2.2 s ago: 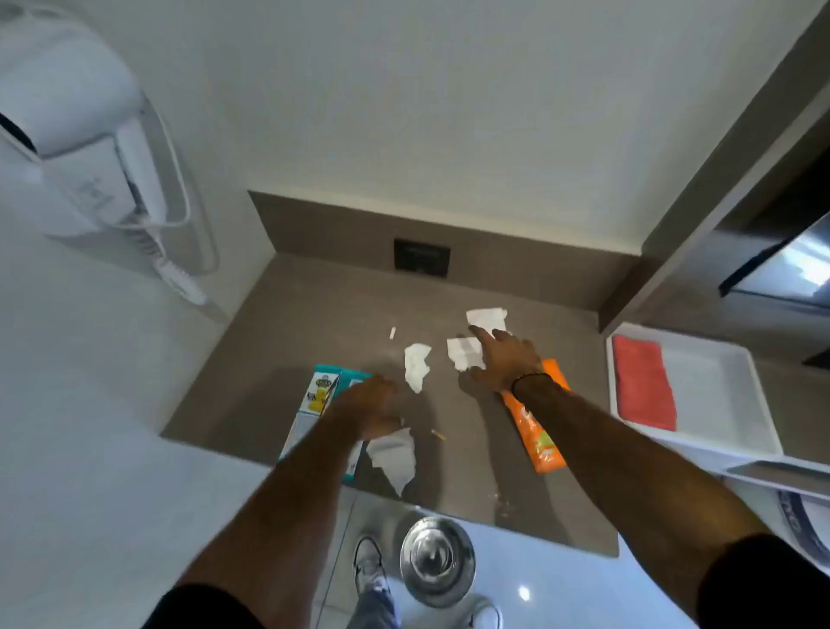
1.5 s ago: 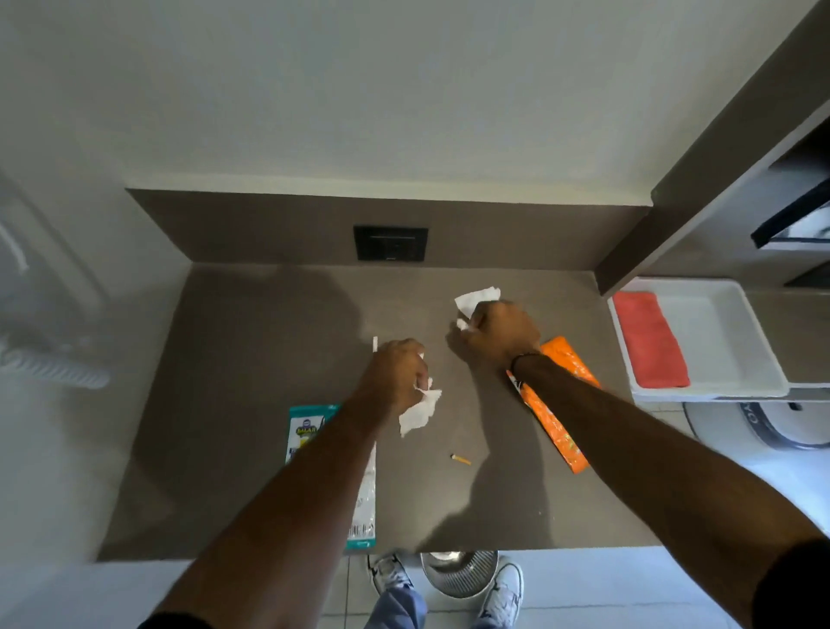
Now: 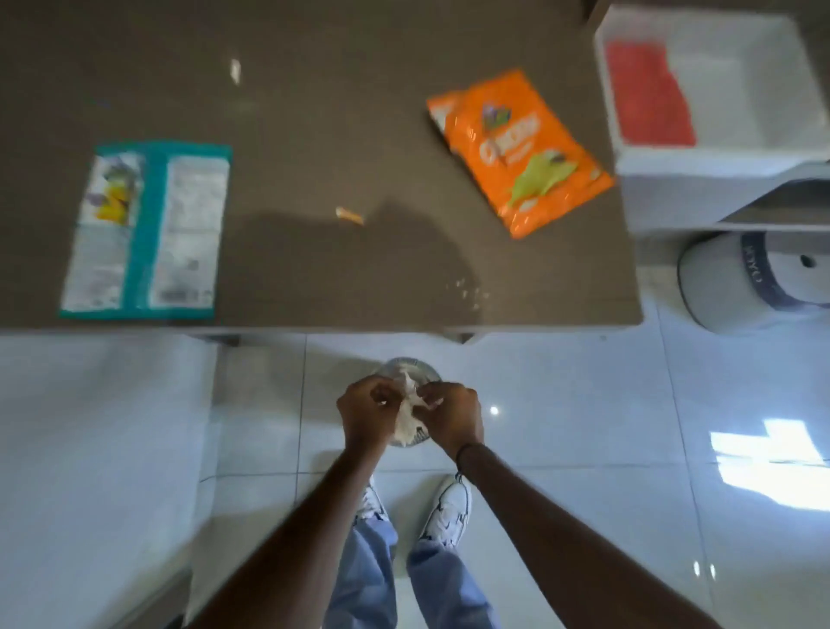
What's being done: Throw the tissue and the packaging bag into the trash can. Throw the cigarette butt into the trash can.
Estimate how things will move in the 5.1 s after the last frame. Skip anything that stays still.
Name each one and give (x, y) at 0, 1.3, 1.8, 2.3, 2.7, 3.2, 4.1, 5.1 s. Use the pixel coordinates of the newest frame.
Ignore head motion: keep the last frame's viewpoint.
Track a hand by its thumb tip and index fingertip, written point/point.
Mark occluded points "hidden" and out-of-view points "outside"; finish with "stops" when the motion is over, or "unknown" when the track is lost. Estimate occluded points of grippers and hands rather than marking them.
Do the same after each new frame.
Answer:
teal snack bag: (149, 231) (176, 224) (176, 224) (440, 139) (503, 185) (553, 203) (419, 404) (401, 411)
orange snack bag: (519, 152) (519, 152) (519, 152) (519, 152) (605, 171) (507, 283) (416, 386) (403, 409)
left hand: (395, 398)/(401, 393) (57, 236)/(48, 214) (109, 179)/(134, 167) (425, 96)/(418, 88) (500, 148)/(475, 134) (545, 151)/(566, 153) (396, 417)/(393, 406) (305, 336)/(322, 332)
right hand: (414, 410)/(416, 399) (207, 254)/(232, 261) (148, 179)/(182, 205) (485, 59)/(493, 42) (554, 126)/(565, 107) (633, 137)/(614, 146) (444, 411)/(440, 404) (394, 303)/(377, 309)

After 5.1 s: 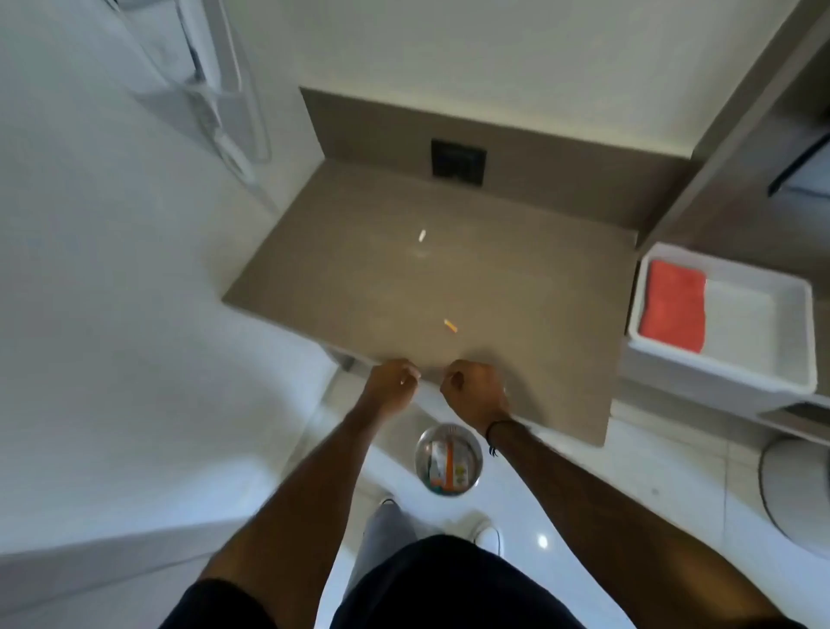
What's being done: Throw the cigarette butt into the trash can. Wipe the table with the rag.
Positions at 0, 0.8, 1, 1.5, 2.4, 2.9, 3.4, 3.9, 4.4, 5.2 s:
white cigarette butt: (421, 236) (425, 238) (431, 248) (446, 368) hidden hidden hidden hidden hidden hidden
orange cigarette butt: (450, 326) (450, 320) (450, 317) (454, 372) hidden hidden hidden hidden hidden hidden
red rag: (673, 305) (673, 305) (673, 305) (673, 305) (673, 305) (673, 305) (673, 305) (680, 307) (615, 271) (586, 314)
left hand: (408, 377)/(416, 378) (421, 232)/(417, 232) (421, 246)/(428, 248) (443, 370)/(446, 364) (425, 406)/(435, 405) (528, 333)/(529, 331) (656, 298)/(659, 298) (679, 317)/(673, 298) (599, 288)/(611, 254) (491, 431)/(499, 441)
right hand: (453, 377)/(445, 377) (449, 314)/(450, 314) (443, 314)/(450, 315) (454, 375)/(451, 368) (485, 429)/(474, 422) (573, 359)/(600, 346) (696, 319)/(733, 317) (698, 311)/(700, 310) (631, 288)/(639, 269) (544, 449)/(542, 458)

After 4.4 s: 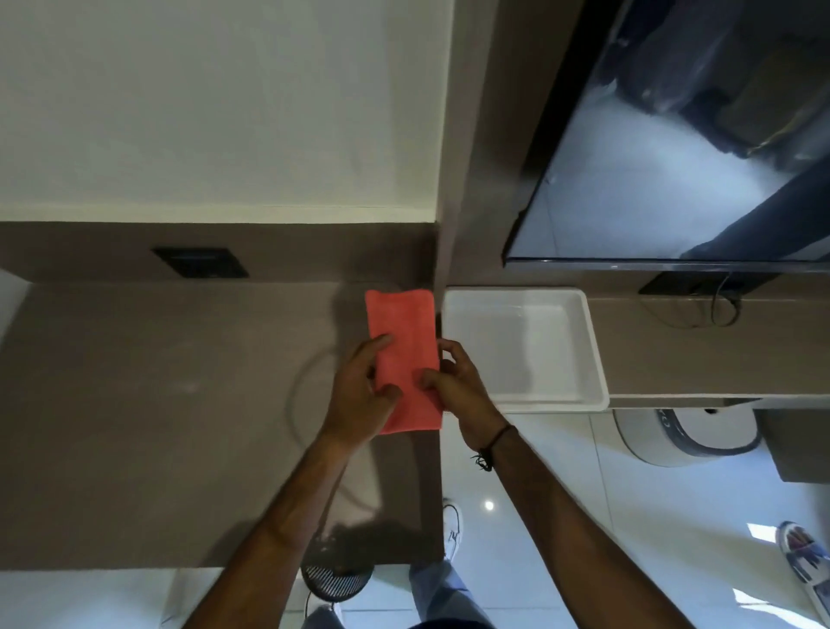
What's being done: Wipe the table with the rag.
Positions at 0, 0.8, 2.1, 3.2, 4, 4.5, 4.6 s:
red rag: (405, 359) (398, 401) (398, 401) (393, 389) (334, 471) (277, 576) (317, 524)
round metal trash can: (337, 578) (337, 578) outside outside (255, 622) outside outside
left hand: (386, 397)/(391, 346) (323, 600)/(337, 605) outside/(270, 628) outside (218, 627)/(214, 627) outside outside
right hand: (417, 386)/(423, 355) (387, 595)/(389, 604) outside (353, 434)/(381, 409) (330, 529)/(324, 504) (268, 604)/(256, 599) (312, 555)/(303, 545)

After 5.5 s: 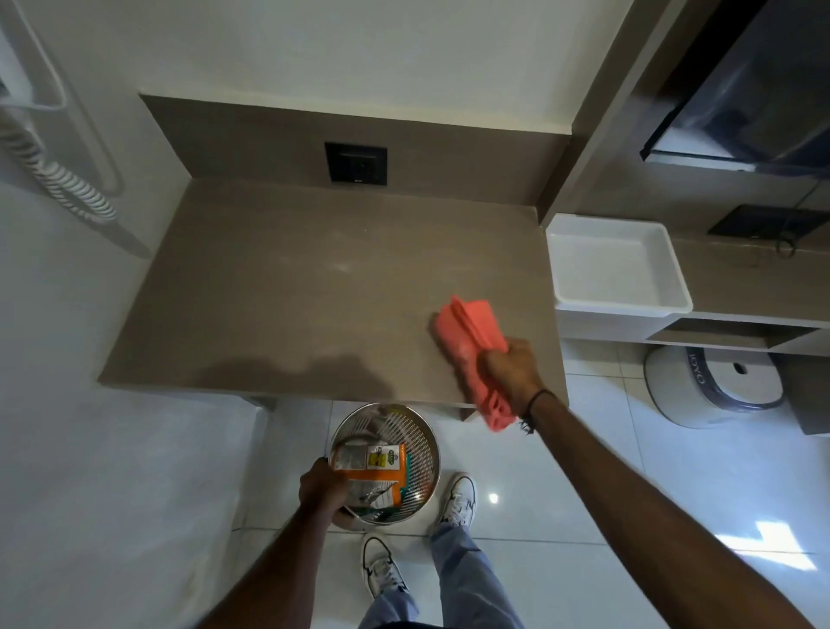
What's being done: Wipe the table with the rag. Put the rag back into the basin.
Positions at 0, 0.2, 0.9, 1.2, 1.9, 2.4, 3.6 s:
red rag: (477, 358) (505, 328) (496, 344) (496, 344) (496, 344) (496, 344) (576, 265)
round metal trash can: (383, 463) (389, 468) (404, 468) (415, 462) (418, 460) (434, 476) hidden
left hand: (351, 474)/(337, 476) (355, 481)/(343, 480) (374, 469)/(365, 470) (385, 456)/(384, 459) (394, 477)/(394, 476) (455, 387)/(458, 383) (556, 244)/(559, 241)
right hand: (488, 365)/(474, 362) (486, 335)/(503, 336) (431, 458)/(454, 443) (442, 462)/(442, 456) (451, 461)/(451, 462) (522, 410)/(530, 434) (598, 260)/(600, 261)

